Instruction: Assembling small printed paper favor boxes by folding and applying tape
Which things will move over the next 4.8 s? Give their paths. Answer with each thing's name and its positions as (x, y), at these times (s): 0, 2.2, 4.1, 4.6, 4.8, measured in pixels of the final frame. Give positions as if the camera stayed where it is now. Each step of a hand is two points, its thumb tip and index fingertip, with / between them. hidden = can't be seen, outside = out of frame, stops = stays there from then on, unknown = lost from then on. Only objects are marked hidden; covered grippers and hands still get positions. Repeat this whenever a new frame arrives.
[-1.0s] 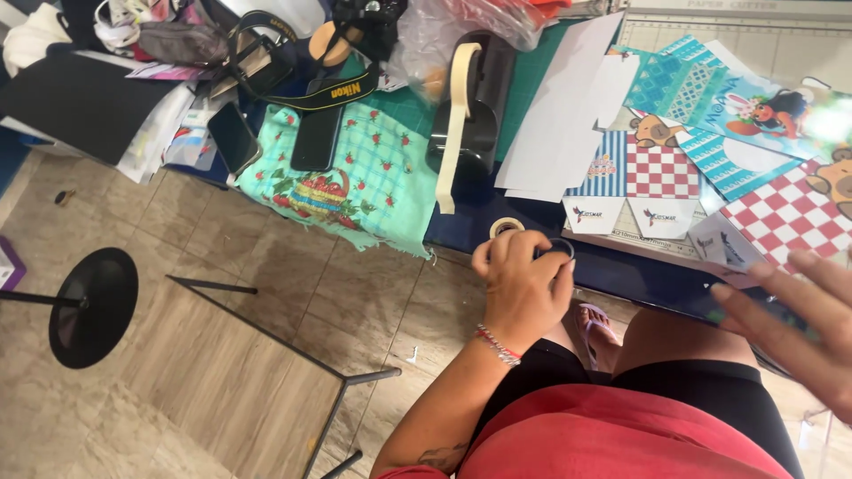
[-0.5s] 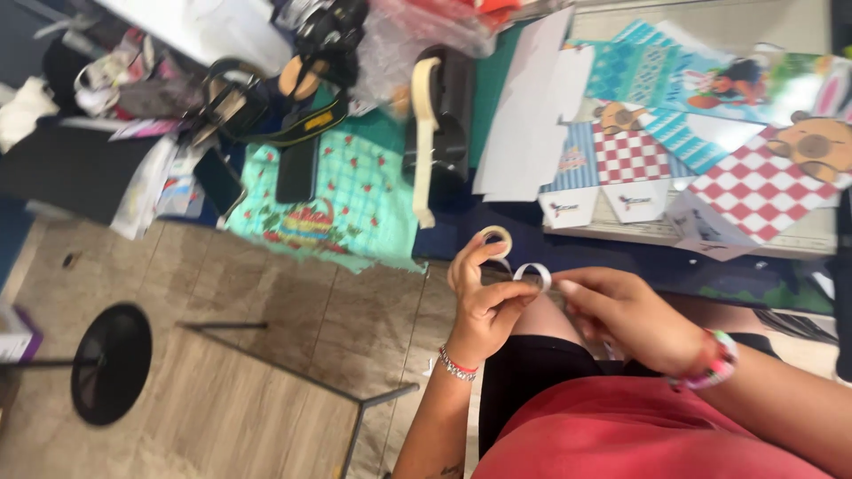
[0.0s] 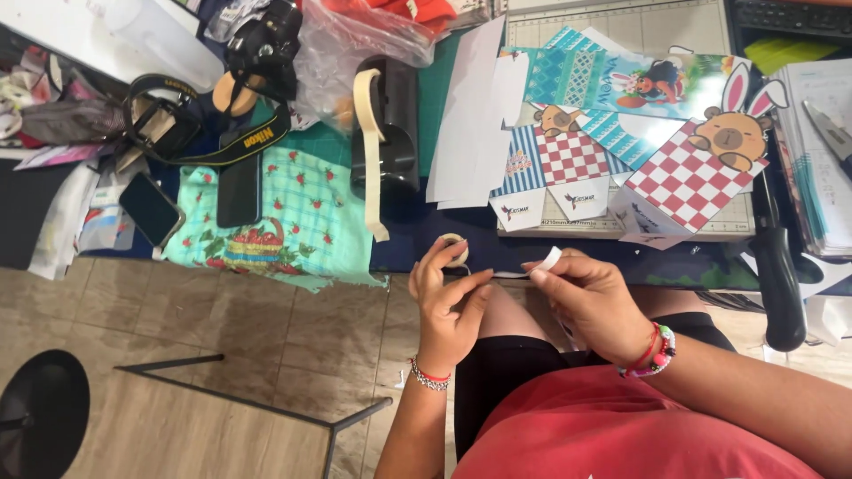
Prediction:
striped and checkered paper favor box: (690, 180) (690, 180) (690, 180) (659, 196) (664, 199)
black-handled scissors: (833, 140) (699, 393) (804, 162) (829, 175) (829, 175)
strip of white double-sided tape: (543, 262) (487, 279) (472, 268) (462, 229) (460, 221)
left hand: (491, 285)/(492, 276) (491, 298)/(485, 263) (463, 256)/(455, 222) (469, 246)/(466, 247) (455, 243)/(464, 239)
right hand: (534, 275)/(530, 274) (712, 465)/(661, 367) (765, 291)/(767, 247) (628, 257)/(642, 241) (631, 258)/(650, 245)

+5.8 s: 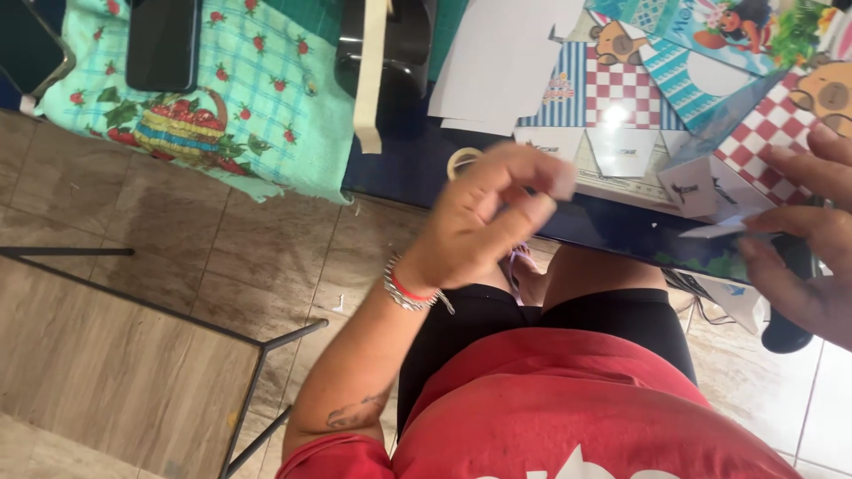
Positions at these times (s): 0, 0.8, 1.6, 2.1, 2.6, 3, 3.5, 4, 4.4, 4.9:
striped and checkered paper favor box: (759, 146) (733, 151) (739, 164) outside outside outside outside outside outside outside
strip of white double-sided tape: (562, 182) (682, 275) (802, 41) outside outside (837, 356) outside outside outside outside
left hand: (542, 201)/(566, 179) (657, 267)/(656, 216) (645, 218)/(657, 200) (746, 275)/(690, 241) (757, 319)/(763, 276) (827, 380)/outside (843, 409)/outside (828, 406)/outside (812, 405)/(846, 379) (804, 403)/(829, 372)
right hand: (752, 251)/(767, 216) (717, 292)/(715, 289) (757, 182)/(780, 79) (826, 263)/outside outside outside outside outside outside outside

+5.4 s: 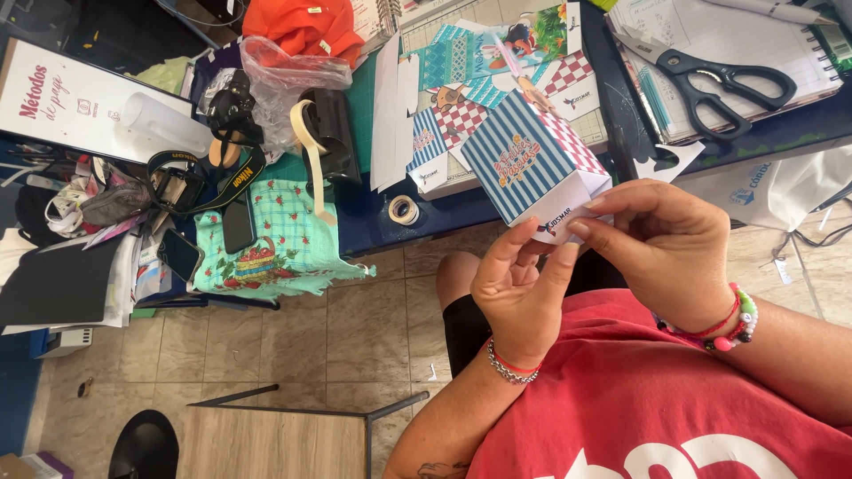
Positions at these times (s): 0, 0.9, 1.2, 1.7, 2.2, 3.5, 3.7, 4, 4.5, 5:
striped and checkered paper favor box: (535, 166) (520, 166) (534, 168) (507, 172) (513, 173) (476, 165) (474, 166) (476, 165) (470, 167) (463, 171)
black-handled scissors: (695, 76) (695, 76) (695, 76) (695, 76) (702, 68) (604, 266) (605, 267) (603, 264) (591, 265) (680, 142)
left hand: (570, 253)/(534, 223) (529, 231)/(513, 207) (547, 230)/(518, 207) (504, 216)/(490, 210) (524, 214)/(510, 197) (524, 214)/(495, 180) (523, 216)/(493, 182) (527, 216)/(497, 183) (521, 218)/(494, 188) (490, 223)/(483, 187)
right hand: (576, 224)/(595, 211) (603, 195)/(629, 174) (589, 213)/(618, 180) (747, 97)/(752, 67) (737, 117)/(759, 45) (625, 321)/(604, 266) (629, 322)/(606, 267) (629, 318)/(610, 265) (627, 316)/(608, 266) (695, 214)/(704, 164)

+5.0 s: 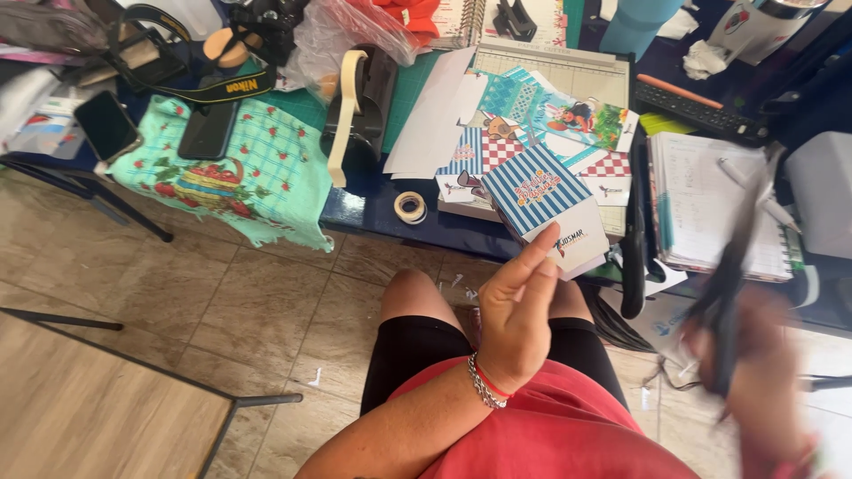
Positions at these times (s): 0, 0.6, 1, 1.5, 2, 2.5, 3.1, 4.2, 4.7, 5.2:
striped and checkered paper favor box: (546, 206) (540, 214) (564, 215) (567, 212) (568, 212) (568, 214) (576, 216) (566, 214) (541, 201) (575, 233)
black-handled scissors: (729, 273) (720, 202) stops
left hand: (548, 266)/(556, 230) (552, 269)/(547, 235) (568, 280)/(561, 251) (572, 283)/(567, 253) (574, 283)/(568, 252) (573, 286)/(566, 254) (576, 286)/(570, 257) (573, 282)/(567, 253) (519, 260)/(542, 229) (556, 278)/(563, 247)
right hand: (687, 335)/(702, 297) (681, 251)/(681, 233) (600, 272)/(611, 269) (598, 272)/(611, 273) (597, 271)/(612, 271) (596, 274)/(611, 275) (598, 278)/(611, 280) (605, 273)/(617, 276) (621, 362)/(630, 357) (609, 304)/(617, 290)

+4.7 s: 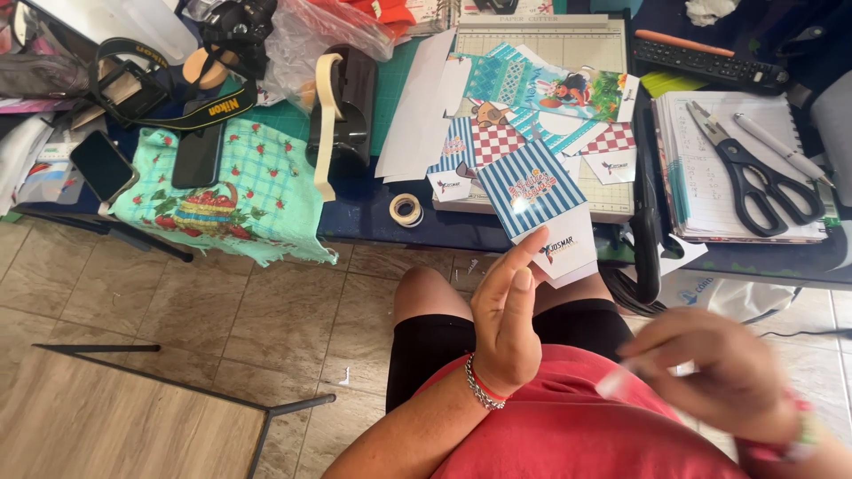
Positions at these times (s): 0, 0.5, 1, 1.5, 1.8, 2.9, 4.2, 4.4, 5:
striped and checkered paper favor box: (539, 206) (580, 234) (565, 250) (582, 284) (585, 289) (594, 292) (586, 273) (586, 273) (595, 270)
left hand: (521, 274)/(544, 235) (563, 287)/(568, 251) (532, 274)/(525, 241) (565, 317)/(561, 289) (567, 326)/(529, 294) (569, 324)/(559, 284) (567, 318)/(553, 292) (569, 324)/(558, 295) (575, 320)/(572, 307)
right hand: (645, 367)/(654, 363) (626, 306)/(633, 292) (611, 295)/(605, 289) (645, 331)/(637, 330) (654, 332)/(640, 338) (659, 347)/(639, 340) (664, 355)/(640, 336) (658, 349)/(651, 334) (637, 315)/(652, 317)

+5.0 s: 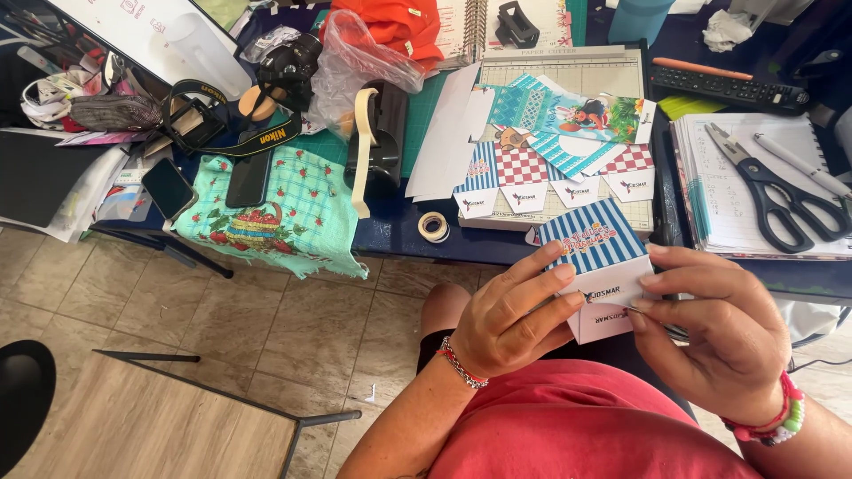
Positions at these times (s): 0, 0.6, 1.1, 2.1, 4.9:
striped and checkered paper favor box: (599, 269) (617, 272) (613, 297) (624, 270) outside
left hand: (582, 316)/(575, 300) (599, 319)/(608, 316) (596, 342)/(608, 339) (623, 428)/(535, 318) (436, 306)/(450, 299)
right hand: (640, 311)/(654, 312) (638, 306)/(643, 207) (693, 319)/(686, 243) (654, 321)/(710, 256) (722, 353)/(687, 324)

